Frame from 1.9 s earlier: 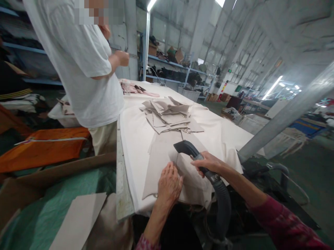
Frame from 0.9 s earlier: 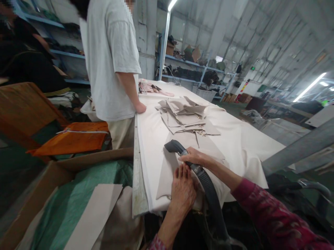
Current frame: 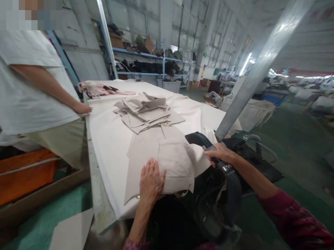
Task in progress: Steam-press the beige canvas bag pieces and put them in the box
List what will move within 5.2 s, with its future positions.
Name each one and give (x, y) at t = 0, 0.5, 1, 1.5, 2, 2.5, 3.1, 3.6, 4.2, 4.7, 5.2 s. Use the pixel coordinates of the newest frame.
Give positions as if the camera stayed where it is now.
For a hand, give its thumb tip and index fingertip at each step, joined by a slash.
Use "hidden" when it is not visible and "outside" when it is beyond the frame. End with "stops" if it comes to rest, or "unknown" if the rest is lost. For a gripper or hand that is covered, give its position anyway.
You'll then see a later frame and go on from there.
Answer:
dark handheld steamer with hose: (204, 142) (210, 155) (224, 154) (228, 171) (229, 175) (201, 211) (195, 211) (190, 193) (176, 181) (185, 157) (199, 165)
beige canvas bag piece with zipper: (161, 163) (161, 163) (161, 163) (163, 160) (122, 152) (132, 187) (119, 202) (125, 211) (132, 221) (97, 231) (53, 244)
left hand: (164, 170)/(157, 162) (164, 171)/(158, 162) (167, 177)/(158, 165) (151, 182)/(156, 171) (88, 175)/(87, 176) (103, 217)/(104, 212) (89, 231)/(89, 225) unknown
right hand: (204, 154)/(209, 159) (208, 164)/(213, 169) (221, 165)/(227, 171) (234, 192)/(240, 201) (234, 198)/(246, 213) outside (209, 246)/(212, 239) (201, 217)/(206, 219) (184, 204)/(190, 205) (187, 174)/(193, 180) (203, 182)/(209, 188)

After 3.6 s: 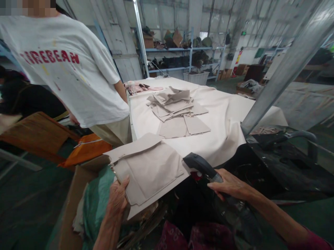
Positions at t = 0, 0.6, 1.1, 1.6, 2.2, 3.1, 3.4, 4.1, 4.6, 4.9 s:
dark handheld steamer with hose: (203, 167) (191, 155) (201, 139) (214, 148) (226, 150) (209, 145) (205, 140) (215, 134) (196, 124) (188, 121)
beige canvas bag piece with zipper: (153, 175) (158, 183) (137, 182) (116, 181) (122, 173) stops
beige canvas bag piece with zipper: (184, 126) (184, 126) (184, 126) (184, 126) (183, 127) (177, 144) stops
right hand: (210, 185)/(215, 188) (196, 171)/(201, 174) (201, 152)/(207, 158) (216, 162)/(222, 168) (230, 166)/(234, 171) (213, 159)/(220, 164) (208, 151)/(214, 157) (214, 142)/(220, 149) (196, 132)/(201, 136) (188, 128)/(192, 130)

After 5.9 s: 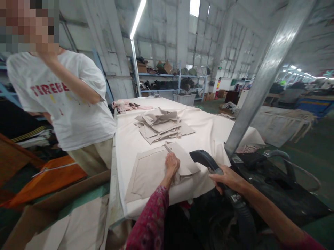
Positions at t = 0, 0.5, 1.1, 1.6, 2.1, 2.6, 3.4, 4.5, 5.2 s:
dark handheld steamer with hose: (207, 161) (223, 169) (200, 184) (180, 172) (187, 167) (183, 160) (173, 192) (181, 162) (167, 155)
beige canvas bag piece with zipper: (161, 170) (141, 149) (145, 170) (144, 171) (144, 171) (144, 171) (144, 171) (148, 182) (155, 191)
left hand: (175, 158)/(174, 158) (159, 141)/(160, 140) (167, 188)/(168, 185) (165, 188)/(167, 188) (164, 187)/(166, 187) (164, 189)/(166, 186) (142, 213)/(149, 199) (147, 150)/(151, 151) (146, 160)/(154, 151)
right hand: (209, 175)/(215, 182) (224, 186)/(231, 198) (206, 206)/(215, 216) (181, 187)/(187, 194) (190, 182)/(196, 190) (183, 174)/(189, 179) (178, 213)/(184, 216) (185, 180)/(188, 183) (167, 172)/(173, 180)

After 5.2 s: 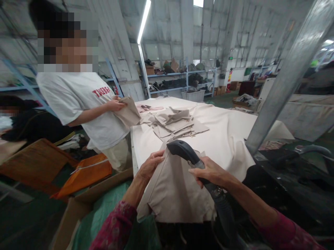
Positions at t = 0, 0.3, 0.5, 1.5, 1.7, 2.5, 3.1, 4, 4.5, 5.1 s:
dark handheld steamer with hose: (187, 153) (197, 152) (196, 162) (231, 156) (238, 163) (201, 168) (200, 150) (203, 214) (202, 189) (212, 165)
beige canvas bag piece with zipper: (177, 189) (179, 190) (179, 192) (161, 171) (158, 168) (163, 174) (163, 174) (164, 177) (165, 178) (166, 180)
right hand: (190, 170)/(197, 179) (199, 173)/(207, 182) (201, 183)/(207, 189) (235, 178)/(242, 187) (243, 187)/(253, 200) (204, 183)/(211, 191) (200, 161)/(206, 168) outside/(222, 248) (210, 214)/(216, 219) (214, 180)/(222, 189)

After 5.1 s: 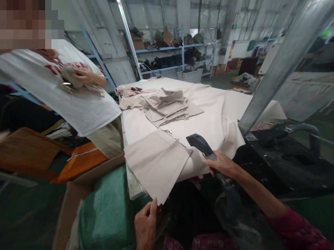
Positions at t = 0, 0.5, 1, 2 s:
dark handheld steamer with hose: (201, 146) (205, 159) (218, 160) (202, 150)
beige canvas bag piece with zipper: (157, 162) (155, 160) (156, 155) (154, 158)
left hand: (157, 199)/(159, 204) (163, 160)/(163, 156) (172, 170)/(177, 164) (174, 175)/(179, 166)
right hand: (202, 160)/(209, 168) (209, 177)/(217, 185) (224, 183)/(233, 193) (205, 168)/(213, 177)

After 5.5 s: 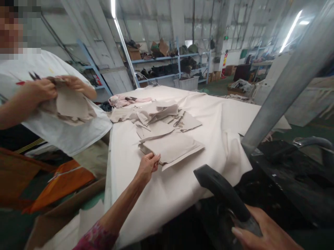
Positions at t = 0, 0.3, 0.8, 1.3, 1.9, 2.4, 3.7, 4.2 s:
dark handheld steamer with hose: (224, 194) (217, 230) (184, 221) (186, 198) (179, 184) (159, 177) (146, 166) (193, 168)
beige canvas bag piece with zipper: (170, 144) (169, 163) (166, 163) (164, 162) (161, 159) (165, 156) (168, 155) (170, 162)
left hand: (162, 154)/(155, 161) (151, 192)/(152, 196) (149, 200)/(160, 187) (153, 197)/(163, 186) (152, 195)/(161, 188) (140, 161)/(144, 163) (139, 161)/(140, 163) (144, 161)/(145, 164)
right hand: (232, 229)/(237, 231) outside outside (188, 230)/(199, 244) (182, 212)/(191, 221) (164, 202)/(170, 209) (148, 183)/(154, 190) (195, 190)/(204, 202)

